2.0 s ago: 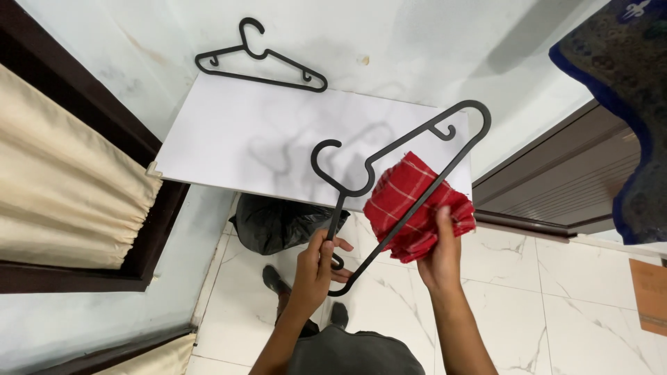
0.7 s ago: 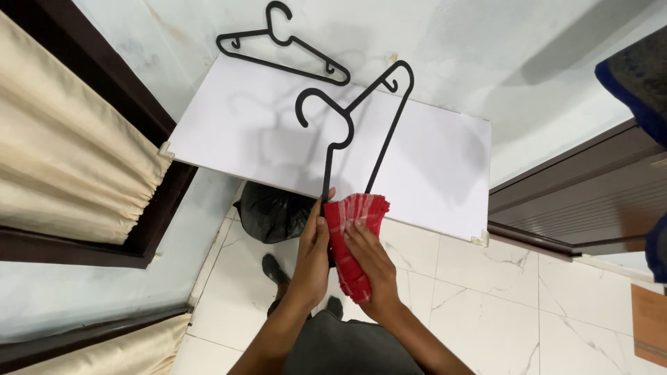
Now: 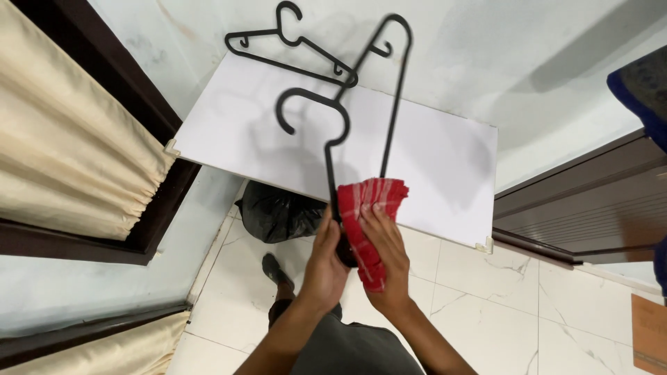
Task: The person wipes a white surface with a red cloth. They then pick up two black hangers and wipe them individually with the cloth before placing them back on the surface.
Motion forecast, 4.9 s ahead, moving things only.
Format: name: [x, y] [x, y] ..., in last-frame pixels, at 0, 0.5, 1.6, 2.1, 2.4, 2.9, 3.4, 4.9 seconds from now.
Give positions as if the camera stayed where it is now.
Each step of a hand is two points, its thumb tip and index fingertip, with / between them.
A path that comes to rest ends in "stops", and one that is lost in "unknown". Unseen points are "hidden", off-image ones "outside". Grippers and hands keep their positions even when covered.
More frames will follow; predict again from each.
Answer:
black plastic hanger: [363, 141] [377, 137] [432, 178] [425, 186] [420, 187] [427, 188] [429, 194] [445, 213]
red checked cloth: [370, 221] [385, 213] [506, 163] [495, 139] [487, 144] [498, 144] [410, 188] [437, 143]
left hand: [330, 224]/[337, 199] [329, 217]/[342, 192] [360, 234]/[371, 218] [353, 235]/[363, 217] [344, 239]/[355, 220] [353, 241]/[362, 220] [363, 238]/[367, 217] [378, 261]/[381, 239]
right hand: [354, 250]/[360, 218] [369, 236]/[378, 210] [497, 178]/[507, 154] [489, 164]/[496, 126] [473, 172]/[479, 131] [479, 171]/[491, 133] [384, 210]/[395, 182] [422, 172]/[433, 131]

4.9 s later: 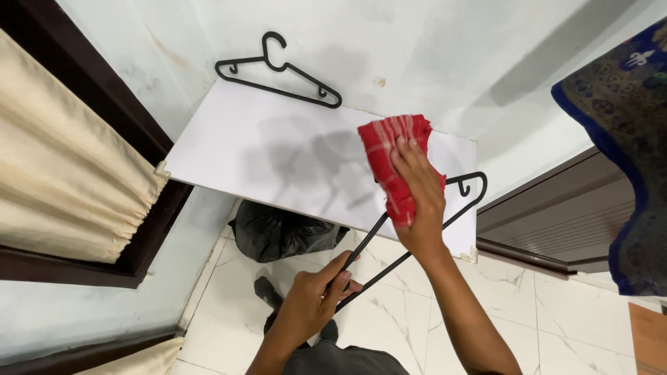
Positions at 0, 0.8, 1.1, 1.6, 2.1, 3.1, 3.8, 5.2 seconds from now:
black plastic hanger: [412, 227] [386, 210] [339, 184] [269, 138] [257, 127] [270, 110] [270, 107] [276, 102]
red checked cloth: [400, 161] [330, 245] [442, 191] [387, 183] stops
left hand: [349, 275]/[354, 254] [322, 256]/[329, 252] [291, 221]/[300, 211] [280, 187]/[283, 179] [254, 147]/[254, 146] [236, 100]/[228, 96] [233, 97]/[228, 90] [250, 112]/[245, 100]
right hand: [388, 189]/[393, 150] [331, 274]/[325, 240] [441, 195]/[441, 190] [284, 177]/[288, 155] [293, 166]/[288, 156] [308, 116]/[312, 110] [308, 113]/[312, 106] [329, 121]/[334, 112]

